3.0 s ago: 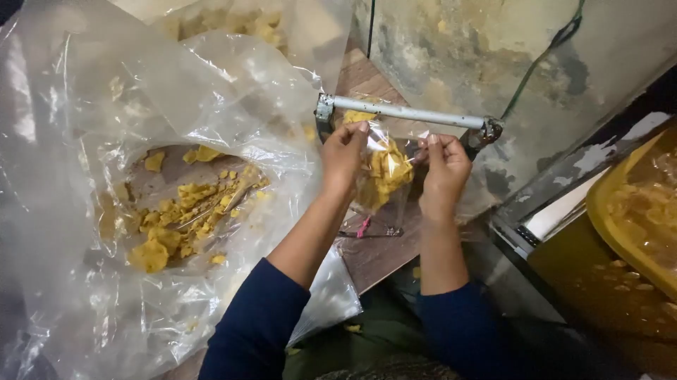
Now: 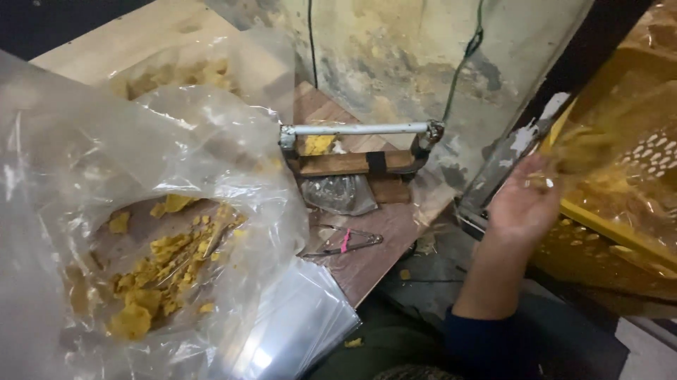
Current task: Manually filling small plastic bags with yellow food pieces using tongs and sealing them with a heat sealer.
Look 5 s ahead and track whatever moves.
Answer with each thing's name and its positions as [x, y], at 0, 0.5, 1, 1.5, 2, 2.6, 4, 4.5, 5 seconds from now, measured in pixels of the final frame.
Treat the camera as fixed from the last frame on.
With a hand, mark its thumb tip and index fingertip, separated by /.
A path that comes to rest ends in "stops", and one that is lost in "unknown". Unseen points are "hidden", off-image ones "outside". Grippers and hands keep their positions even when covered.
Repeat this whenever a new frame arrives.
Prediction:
small clear plastic bag: hidden hidden hidden hidden [288, 312] [273, 300] [204, 341] [191, 359] [191, 329]
metal tongs with pink band: [346, 244] [346, 244] [346, 244] [346, 244] [346, 244] [346, 244] [352, 252] [195, 231] [219, 269]
clump of yellow food pieces: [169, 249] [169, 249] [169, 249] [169, 249] [169, 249] [169, 249] [169, 249] [169, 249] [166, 307]
right hand: [567, 179]/[565, 166] [420, 199]/[407, 190] [305, 290]/[309, 270] [308, 274]/[308, 271] [296, 283]/[287, 283] [317, 251]/[312, 252] [355, 272]/[351, 241] [199, 237]/[200, 222] [221, 280]/[214, 265]

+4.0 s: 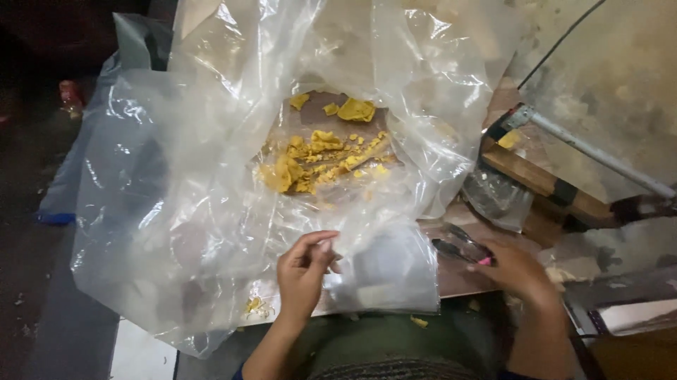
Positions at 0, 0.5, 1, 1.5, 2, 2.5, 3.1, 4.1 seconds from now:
small clear plastic bag: [360, 227] [335, 233] [337, 213] [357, 219] [323, 222] [319, 229] [357, 206] [338, 192]
metal tongs with pink band: [468, 250] [351, 145] [386, 184] [383, 212] [364, 167] [301, 174] [415, 197] [387, 203]
clump of yellow food pieces: [324, 141] [324, 141] [335, 184] [359, 215] [319, 223] [318, 230] hidden hidden
large curled yellow chips: [280, 173] [280, 173] [280, 173] [280, 173] [280, 173] [276, 178] [365, 187] [363, 193]
left hand: [330, 245]/[336, 237] [304, 232]/[312, 223] [312, 208]/[316, 198] [339, 212]/[345, 203] [295, 221]/[304, 207] [297, 227]/[308, 214] [337, 205]/[339, 189] [347, 205]/[352, 184]
right hand: [468, 267]/[476, 240] [357, 151]/[363, 141] [395, 193]/[390, 179] [401, 208]/[404, 216] [371, 182]/[368, 153] [316, 182]/[309, 164] [424, 216]/[425, 192] [402, 215]/[402, 199]

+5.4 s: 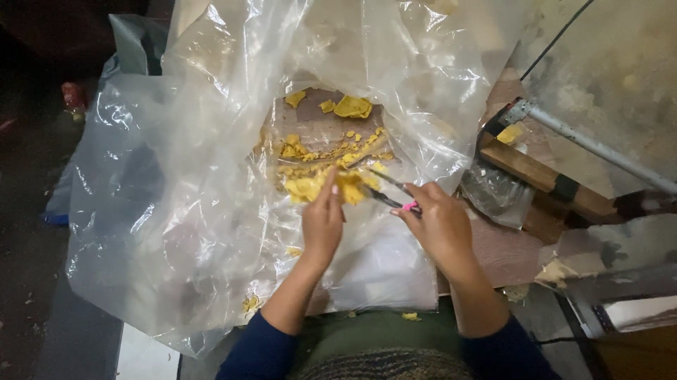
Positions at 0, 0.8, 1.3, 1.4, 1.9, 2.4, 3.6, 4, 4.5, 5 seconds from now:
small clear plastic bag: [319, 189] [329, 203] [341, 187] [343, 189] [372, 231] [349, 284] [361, 251] [341, 233] [290, 238] [293, 241]
metal tongs with pink band: [391, 192] [394, 209] [398, 215] [391, 215] [427, 227] [414, 173] [404, 236] [421, 180] [355, 167] [334, 177]
flat yellow chip: hidden hidden hidden hidden [347, 182] [347, 182] [370, 242] hidden hidden hidden
left hand: [336, 193]/[335, 169] [382, 219]/[394, 195] [348, 189]/[356, 166] [352, 192]/[363, 170] [316, 183]/[322, 152] [328, 298]/[369, 261] [353, 277]/[343, 232] [352, 268]/[330, 225] [301, 265]/[287, 250] [307, 268]/[291, 236]
right hand: [400, 215]/[406, 190] [402, 221]/[399, 204] [411, 228]/[406, 204] [408, 223]/[402, 205] [451, 231]/[440, 216] [413, 196]/[416, 170] [417, 238]/[403, 228] [427, 198]/[422, 169] [369, 172]/[369, 172] [348, 181]/[348, 180]

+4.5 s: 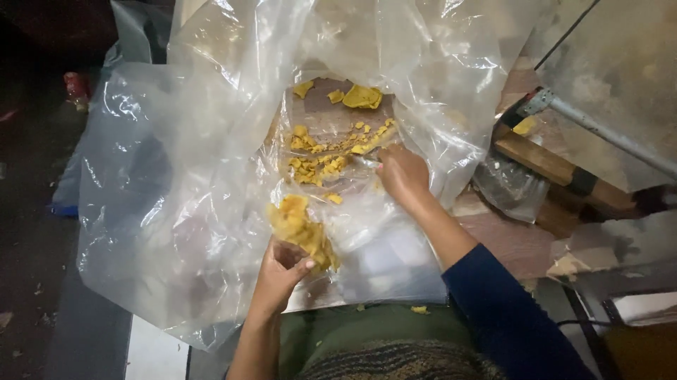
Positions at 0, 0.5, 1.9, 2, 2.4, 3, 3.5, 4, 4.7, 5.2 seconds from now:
small clear plastic bag: [301, 232] [305, 236] [322, 249] [321, 249] [327, 247] [319, 248] [327, 240] [354, 230] [343, 229] [401, 245]
metal tongs with pink band: [366, 160] [344, 170] [295, 141] [301, 139] [334, 133] [293, 142] [335, 137] [390, 196] [411, 179] [448, 224]
small yellow food bits: hidden hidden hidden hidden hidden [293, 141] [328, 125] [365, 195] hidden hidden
left hand: [314, 260]/[298, 245] [319, 263]/[303, 230] [335, 280]/[311, 231] [333, 279]/[309, 230] [338, 274]/[313, 227] [332, 274]/[306, 228] [339, 271]/[312, 224] [354, 259]/[330, 211] [358, 253]/[324, 205] [409, 272]/[387, 217]
right hand: [381, 165]/[380, 165] [360, 174]/[358, 173] [298, 151]/[313, 145] [311, 145]/[315, 147] [349, 141]/[349, 144] [311, 150]/[310, 142] [354, 147]/[351, 134] [409, 198]/[403, 188] [417, 202]/[420, 168] [437, 242]/[452, 212]

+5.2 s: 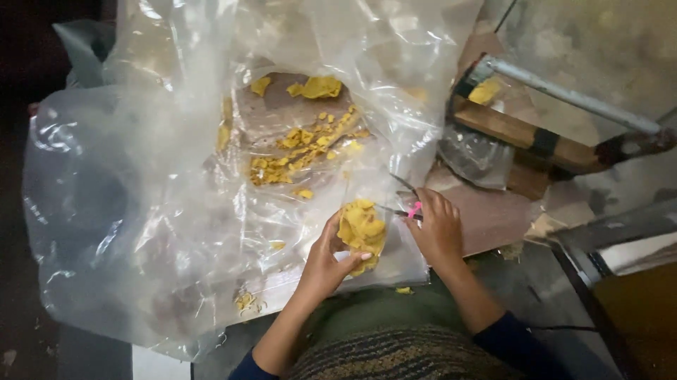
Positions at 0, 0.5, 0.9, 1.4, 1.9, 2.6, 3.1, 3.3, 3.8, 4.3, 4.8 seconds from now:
small clear plastic bag: [361, 232] [405, 235] [416, 225] [461, 214] [471, 199] [478, 197] [481, 191] [485, 191] [499, 170] [518, 144] [520, 145]
metal tongs with pink band: [406, 204] [422, 191] stops
left hand: [371, 258]/[345, 206] [415, 263]/[394, 210] [427, 212]/[417, 205] [452, 197]/[459, 175] [470, 177]/[487, 166] [475, 172]/[491, 164] [479, 164]/[493, 159] [475, 157]/[488, 153] [482, 152]/[483, 149] [514, 92]/[509, 94] [517, 91]/[511, 94]
right hand: [407, 221]/[417, 189] [415, 221]/[415, 217] [445, 199]/[448, 200] [478, 185]/[480, 187] [497, 186]/[508, 187] [534, 184]/[529, 160] [515, 172]/[520, 159] [537, 166]/[530, 162] [543, 171]/[545, 168] [585, 120]/[579, 123] [583, 121]/[579, 122]

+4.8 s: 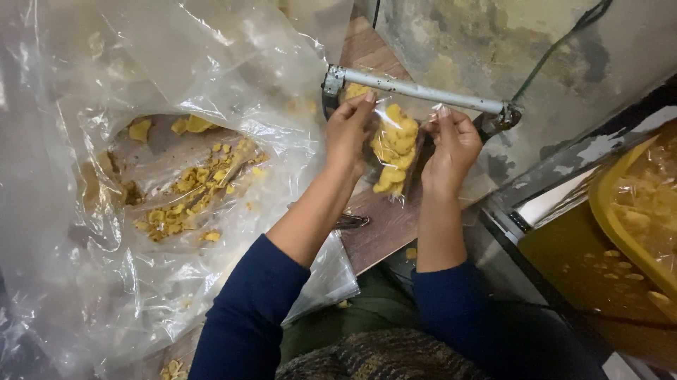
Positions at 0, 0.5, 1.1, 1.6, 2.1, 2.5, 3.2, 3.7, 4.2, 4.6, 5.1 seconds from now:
small clear plastic bag: [396, 146] [360, 177] [453, 177] outside hidden hidden hidden hidden hidden hidden hidden
small clear plastic bag: hidden hidden hidden hidden hidden hidden [302, 269] [285, 260] [278, 263] [272, 272] [181, 296]
metal tongs with pink band: [347, 221] [347, 221] [347, 221] [347, 221] [328, 220] [320, 229] [320, 229] [320, 229] [320, 229] [317, 242] [319, 240]
left hand: [373, 97]/[374, 98] [330, 151]/[331, 151] [360, 207]/[352, 176] [317, 208]/[317, 192] [311, 255]/[311, 247] [302, 260]/[277, 239] [286, 257]/[289, 255] [218, 270]/[239, 282] [276, 274]/[264, 287] [251, 281]/[254, 267] [124, 316]/[131, 301]
right hand: [444, 111]/[441, 113] [432, 145]/[419, 160] [518, 168]/[510, 170] [643, 198]/[641, 179] [357, 225]/[353, 220] [311, 258]/[317, 227] [308, 248]/[304, 227] [333, 229]/[334, 228] [284, 288]/[304, 284] [311, 270]/[304, 225] [328, 258]/[313, 230]

